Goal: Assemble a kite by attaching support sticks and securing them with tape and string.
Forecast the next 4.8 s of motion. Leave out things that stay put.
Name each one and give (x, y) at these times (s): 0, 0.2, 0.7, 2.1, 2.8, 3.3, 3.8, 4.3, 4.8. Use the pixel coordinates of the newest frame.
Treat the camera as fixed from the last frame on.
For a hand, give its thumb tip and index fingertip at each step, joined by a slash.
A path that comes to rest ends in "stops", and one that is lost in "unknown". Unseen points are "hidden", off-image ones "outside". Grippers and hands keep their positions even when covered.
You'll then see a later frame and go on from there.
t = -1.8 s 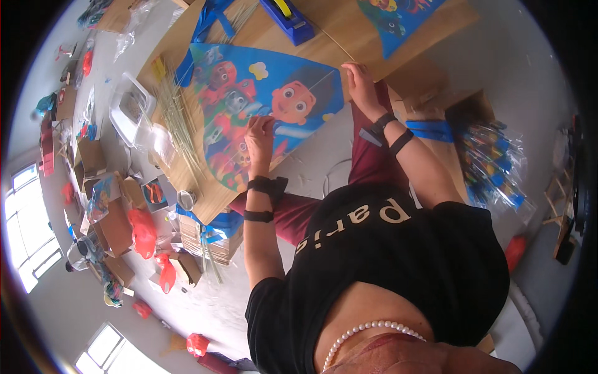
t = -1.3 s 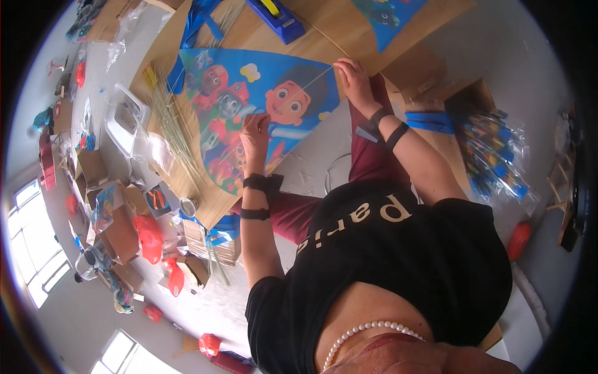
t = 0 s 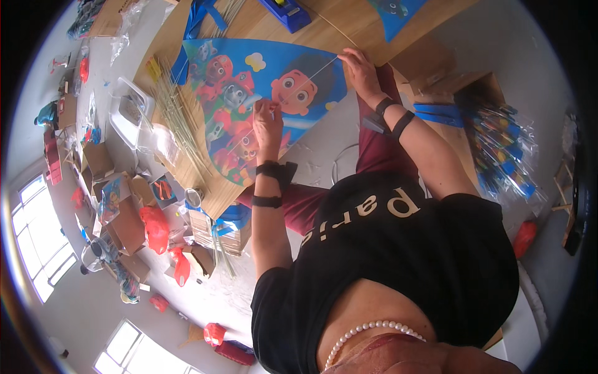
thin bamboo stick: (280, 105) (280, 106) (281, 105) (273, 112) (270, 114) (273, 113) (273, 113) (271, 111) (312, 72)
left hand: (278, 108)/(276, 105) (281, 107)/(278, 105) (283, 109)/(280, 105) (251, 154)/(233, 147) (250, 162)/(228, 157) (249, 160)/(230, 156) (250, 159)/(231, 154) (250, 157)/(228, 155) (305, 52)/(301, 44)
right hand: (349, 64)/(340, 56) (348, 64)/(340, 56) (349, 64)/(341, 55) (352, 61)/(342, 51) (352, 61)/(342, 52) (353, 62)/(342, 52) (352, 61)/(343, 52) (351, 59)/(342, 49) outside

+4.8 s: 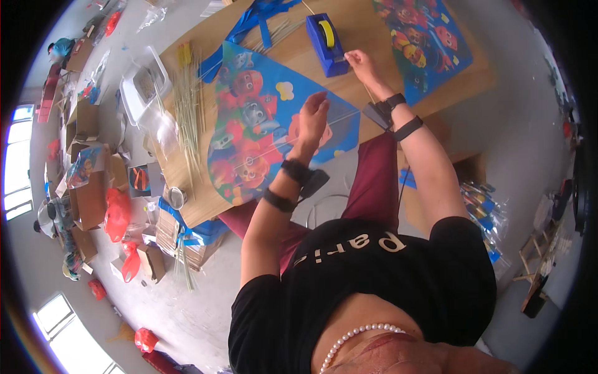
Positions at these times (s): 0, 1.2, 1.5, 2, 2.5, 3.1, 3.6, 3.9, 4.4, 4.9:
long strip of clear tape: (340, 60) (351, 137) (351, 149) (350, 147) (354, 150) hidden hidden hidden hidden (287, 150)
left hand: (326, 102)/(324, 93) (314, 69)/(319, 70) (314, 69)/(319, 71) (321, 66)/(321, 69) (323, 64)/(321, 69) (303, 69)/(302, 70) (194, 182)/(192, 181) (199, 206)/(193, 201) (207, 203)/(204, 198) (214, 187)/(215, 186)
right hand: (344, 55)/(346, 56) (384, 202)/(379, 206) (379, 221)/(378, 225) (377, 222)/(375, 225) (381, 229)/(377, 232) (393, 214)/(392, 216) (368, 174)/(367, 171) (367, 155)/(365, 152) (375, 133)/(374, 131) (367, 112)/(366, 115)

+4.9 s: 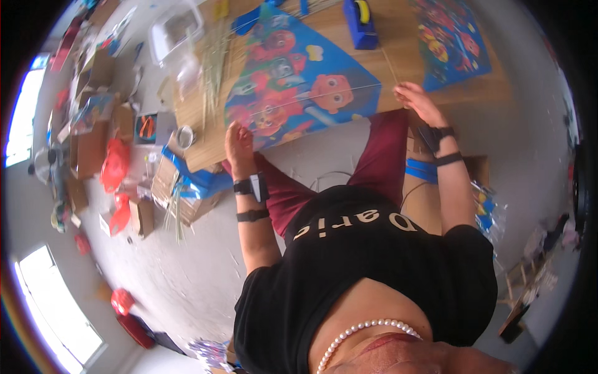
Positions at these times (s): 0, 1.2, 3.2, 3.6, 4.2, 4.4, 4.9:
left hand: (233, 125)/(234, 125) (245, 118)/(238, 117) (245, 117)/(237, 120) (244, 118)/(235, 120) (246, 116)/(237, 119) (246, 117)/(237, 119) (238, 120)/(232, 118)
right hand: (398, 87)/(396, 90) (388, 85)/(389, 83) (386, 84)/(393, 81) stops

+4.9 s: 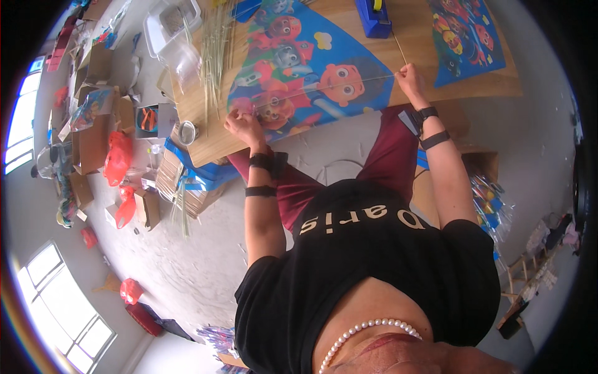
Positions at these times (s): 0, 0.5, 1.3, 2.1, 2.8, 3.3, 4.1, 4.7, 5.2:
blue cartoon-printed kite sheet: (299, 73) (299, 73) (299, 73) (299, 73) (299, 73) (299, 73) (299, 73) (303, 74) (324, 71)
left hand: (244, 112)/(237, 109) (286, 118)/(268, 99) (284, 117)/(267, 99) (285, 117)/(268, 98) (282, 118)/(265, 99) (323, 108)/(323, 87) (239, 141)/(232, 125) (285, 147)/(280, 130) (314, 97)/(315, 76)
right hand: (396, 72)/(402, 71) (398, 74)/(404, 73) (396, 73)/(402, 72) (292, 126)/(289, 96) (399, 101)/(399, 79) (339, 108)/(335, 82) (391, 99)/(401, 90) (373, 106)/(371, 110) (381, 72)/(379, 74)

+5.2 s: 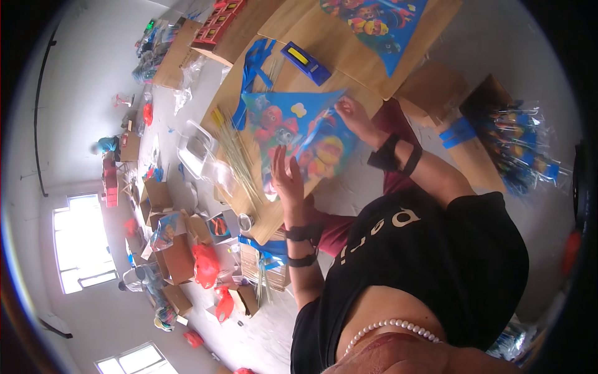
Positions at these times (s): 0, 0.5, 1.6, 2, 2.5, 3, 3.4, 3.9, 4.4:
blue cartoon-printed kite sheet: (299, 136) (282, 130) (294, 177) (292, 177) (287, 176) (301, 158) (310, 151) (308, 150) (314, 154)
left hand: (293, 159)/(283, 146) (288, 130)/(279, 115) (236, 136)/(240, 128) (240, 137)/(243, 128) (242, 135)/(245, 126) (259, 133)/(260, 131) (259, 139)/(259, 135) (263, 137)/(263, 134) (265, 137)/(266, 133)
right hand: (334, 106)/(336, 108) (282, 184)/(275, 176) (229, 127)/(221, 125) (237, 123)/(227, 125) (250, 127)/(233, 128) (254, 115)/(258, 105) (316, 58)/(322, 58) (318, 62)/(319, 65) (338, 75)/(343, 71)

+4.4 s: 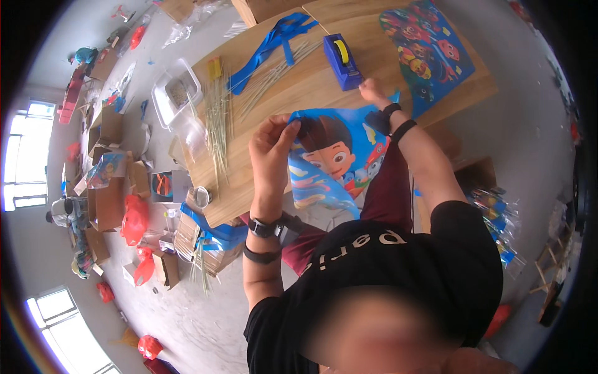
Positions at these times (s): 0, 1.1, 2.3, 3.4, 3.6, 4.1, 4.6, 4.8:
blue cartoon-printed kite sheet: (336, 166) (325, 188) (323, 186) (326, 191) (326, 189) (329, 190) (291, 146) (277, 123)
thin bamboo stick: hidden (321, 180) (320, 178) (323, 187) (323, 183) (326, 186) (294, 146) (283, 118)
left hand: (296, 125)/(297, 120) (285, 130)/(291, 123) (285, 129)/(291, 121) (294, 125)/(294, 123) (293, 126)/(294, 125) (300, 128)/(297, 127) (221, 140)/(212, 121) (199, 141)/(194, 125)
right hand: (360, 88)/(365, 86) (310, 108)/(297, 118) (304, 113)/(295, 118) (301, 114)/(296, 107) (304, 111)/(298, 102) (298, 125)/(297, 117) (282, 23)/(283, 23) outside

